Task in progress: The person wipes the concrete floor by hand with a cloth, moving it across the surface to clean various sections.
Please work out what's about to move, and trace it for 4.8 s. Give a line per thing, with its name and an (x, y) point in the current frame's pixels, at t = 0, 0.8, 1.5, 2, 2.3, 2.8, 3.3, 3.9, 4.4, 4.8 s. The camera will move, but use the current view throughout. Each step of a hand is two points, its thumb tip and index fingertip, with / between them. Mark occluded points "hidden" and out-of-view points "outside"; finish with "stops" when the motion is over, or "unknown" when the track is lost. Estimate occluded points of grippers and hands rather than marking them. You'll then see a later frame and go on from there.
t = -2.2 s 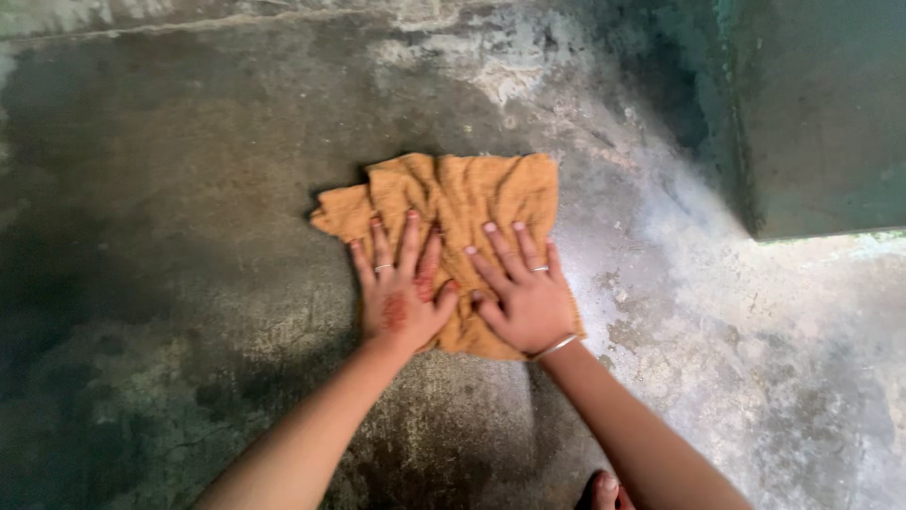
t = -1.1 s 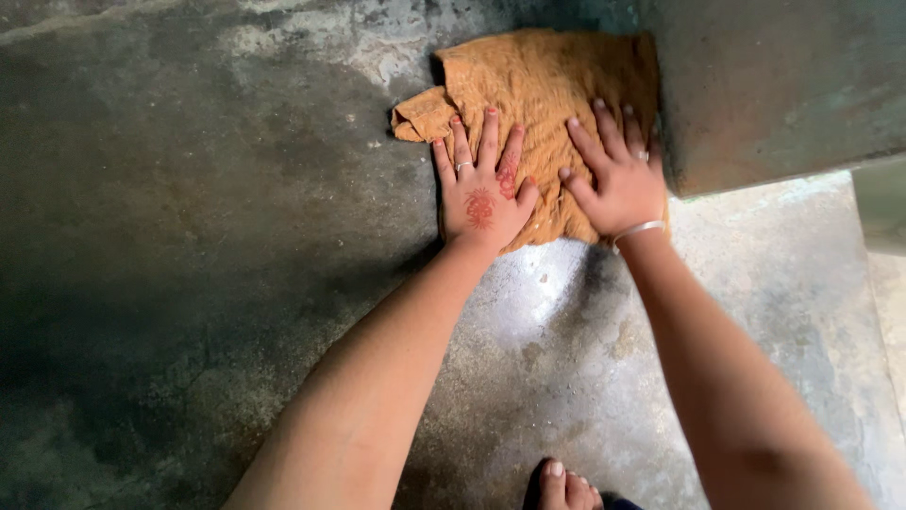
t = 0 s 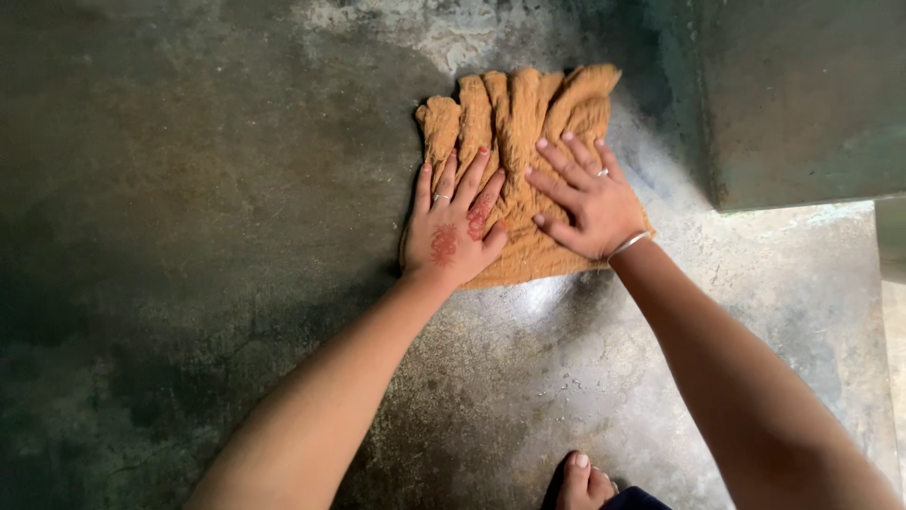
orange cleaning cloth: (521, 177) (527, 207) (562, 200) (540, 185) (548, 155) (540, 204) (464, 172) (508, 168) (477, 170) (480, 96)
left hand: (503, 226)/(497, 167) (521, 245)/(514, 185) (525, 228)/(550, 178) (520, 222)/(523, 171) (529, 208)/(527, 148) (485, 228)/(514, 177) (456, 231)/(434, 173) (459, 204)/(481, 151) (452, 216)/(448, 157) (464, 156)/(441, 96)
right hand: (540, 216)/(529, 171) (552, 262)/(541, 216) (554, 231)/(589, 210) (553, 235)/(553, 186) (565, 188)/(559, 142) (510, 237)/(549, 211) (482, 204)/(463, 166) (498, 200)/(536, 176) (480, 204)/(481, 159) (491, 124)/(489, 73)

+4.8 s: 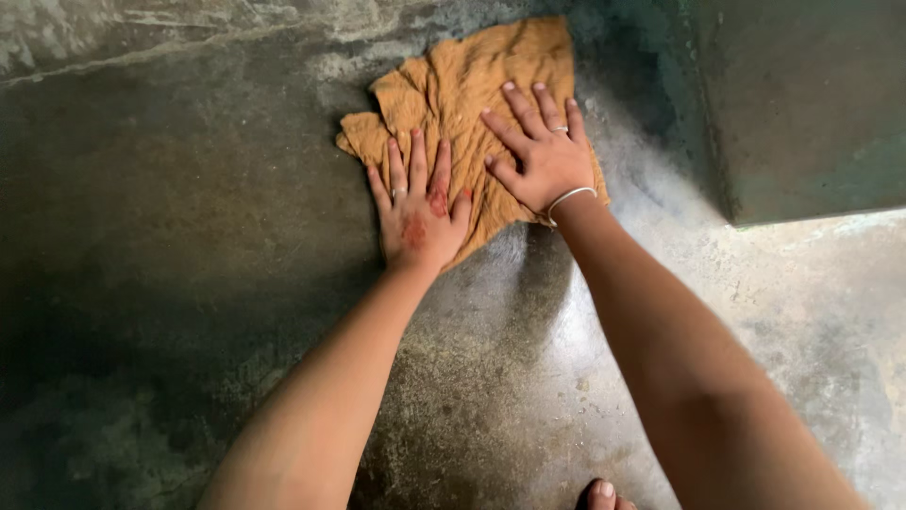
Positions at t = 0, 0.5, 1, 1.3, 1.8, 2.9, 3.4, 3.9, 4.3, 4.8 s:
orange cleaning cloth: (478, 135) (461, 176) (337, 248) (298, 259) (367, 142) outside outside (508, 100) (600, 401) outside
left hand: (466, 191)/(442, 136) (429, 222)/(431, 166) (308, 287)/(304, 238) (279, 300)/(257, 242) (356, 190)/(328, 127) (401, 38)/outside (399, 45)/outside (463, 126)/(492, 65) (565, 406)/(615, 373) (551, 498)/outside
right hand: (490, 160)/(487, 113) (458, 208)/(482, 162) (333, 297)/(337, 247) (313, 301)/(296, 251) (392, 169)/(385, 119) outside (434, 5)/outside (510, 145)/(549, 113) (580, 444)/(624, 441) outside

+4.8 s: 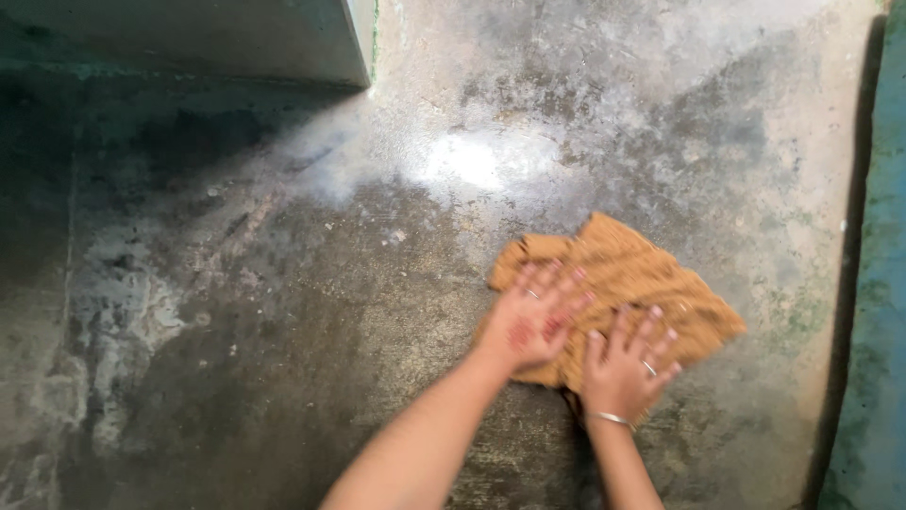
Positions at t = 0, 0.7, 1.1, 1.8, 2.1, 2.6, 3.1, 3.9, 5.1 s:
orange cleaning cloth: (606, 309) (330, 283) (320, 309) (569, 159) (648, 200) (596, 128) outside outside (585, 7)
left hand: (570, 328)/(594, 291) (304, 312)/(299, 264) (315, 353)/(293, 305) (556, 190)/(552, 136) (627, 227)/(637, 175) (558, 151)/(575, 94) (551, 27)/outside (565, 15)/outside (557, 35)/outside
right hand: (594, 333)/(627, 306) (329, 311)/(338, 268) (337, 353)/(328, 311) (596, 189)/(602, 149) (663, 238)/(680, 203) (571, 172)/(594, 121) (573, 28)/outside (591, 22)/outside (582, 28)/outside

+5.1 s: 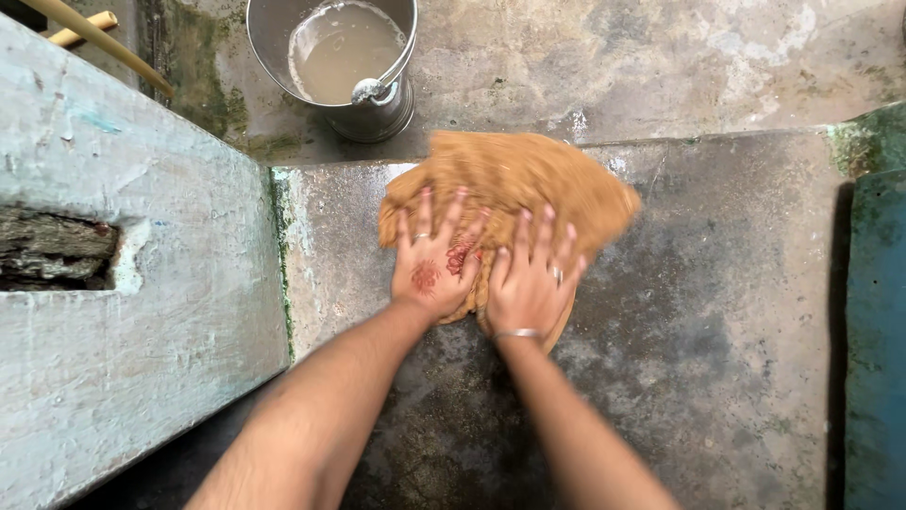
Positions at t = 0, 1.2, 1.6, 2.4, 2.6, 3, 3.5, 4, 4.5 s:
orange cleaning cloth: (503, 224) (460, 303) (565, 426) (640, 256) (648, 218) (648, 194) (681, 186) (672, 201) (619, 361)
left hand: (477, 258)/(487, 206) (439, 332)/(418, 293) (533, 455)/(538, 405) (619, 288)/(619, 242) (629, 245)/(628, 197) (629, 220)/(625, 171) (638, 201)/(655, 156) (637, 221)/(655, 173) (591, 384)/(611, 338)
right hand: (503, 248)/(527, 210) (470, 337)/(469, 296) (557, 472)/(577, 432) (639, 292)/(652, 250) (649, 250)/(659, 209) (651, 220)/(658, 175) (667, 205)/(693, 164) (658, 228)/(684, 190) (607, 392)/(634, 352)

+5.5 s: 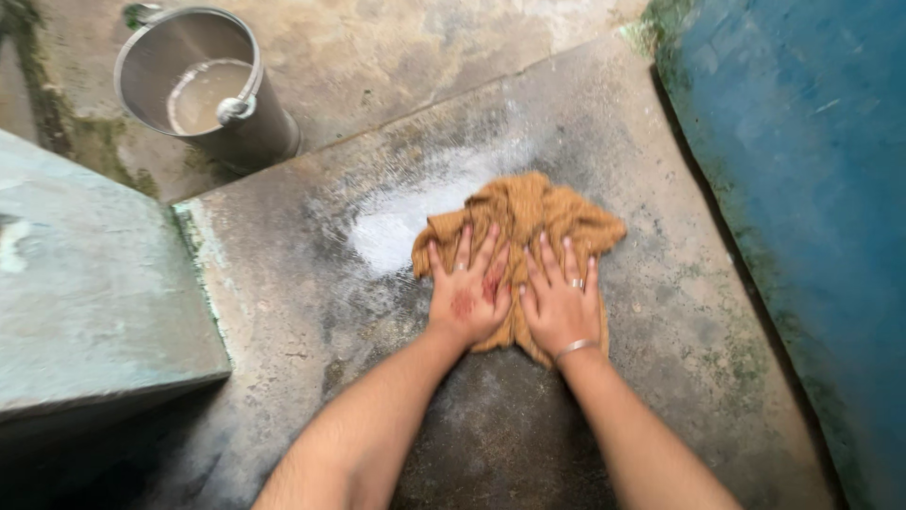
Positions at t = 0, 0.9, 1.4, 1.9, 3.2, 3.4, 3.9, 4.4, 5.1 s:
orange cleaning cloth: (521, 262) (547, 92) (549, 107) (602, 234) (464, 225) (361, 251) (376, 370) (562, 374) (674, 439)
left hand: (507, 291)/(506, 243) (533, 109)/(521, 71) (531, 132)/(523, 89) (580, 268)/(580, 223) (434, 251)/(440, 212) (338, 287)/(328, 245) (376, 399)/(343, 359) (548, 403)/(538, 353) (656, 471)/(655, 410)
right hand: (523, 289)/(527, 250) (551, 103)/(546, 67) (548, 124)/(548, 87) (600, 265)/(606, 226) (453, 254)/(463, 215) (360, 282)/(356, 241) (398, 402)/(386, 360) (576, 407)/(582, 364) (673, 475)/(694, 434)

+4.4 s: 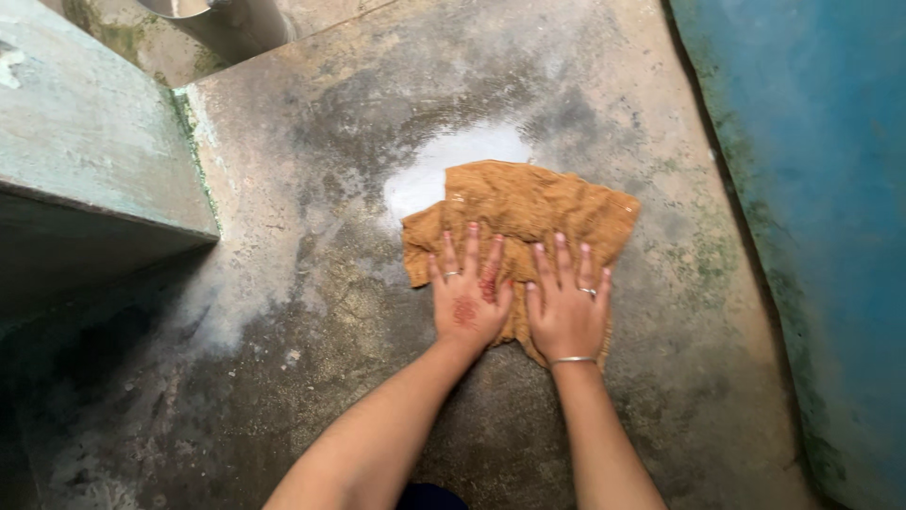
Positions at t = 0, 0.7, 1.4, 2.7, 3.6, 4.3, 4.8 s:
orange cleaning cloth: (521, 252) (627, 319) (635, 332) (589, 384) (670, 316) (575, 500) outside
left hand: (508, 281)/(499, 230) (605, 346)/(610, 290) (599, 342)/(617, 302) (557, 410)/(577, 361) (635, 319)/(674, 283) (548, 502)/(589, 468) outside
right hand: (531, 282)/(541, 242) (623, 353)/(649, 317) (627, 360)/(663, 338) (582, 413)/(601, 373) (645, 343)/(684, 321) outside outside

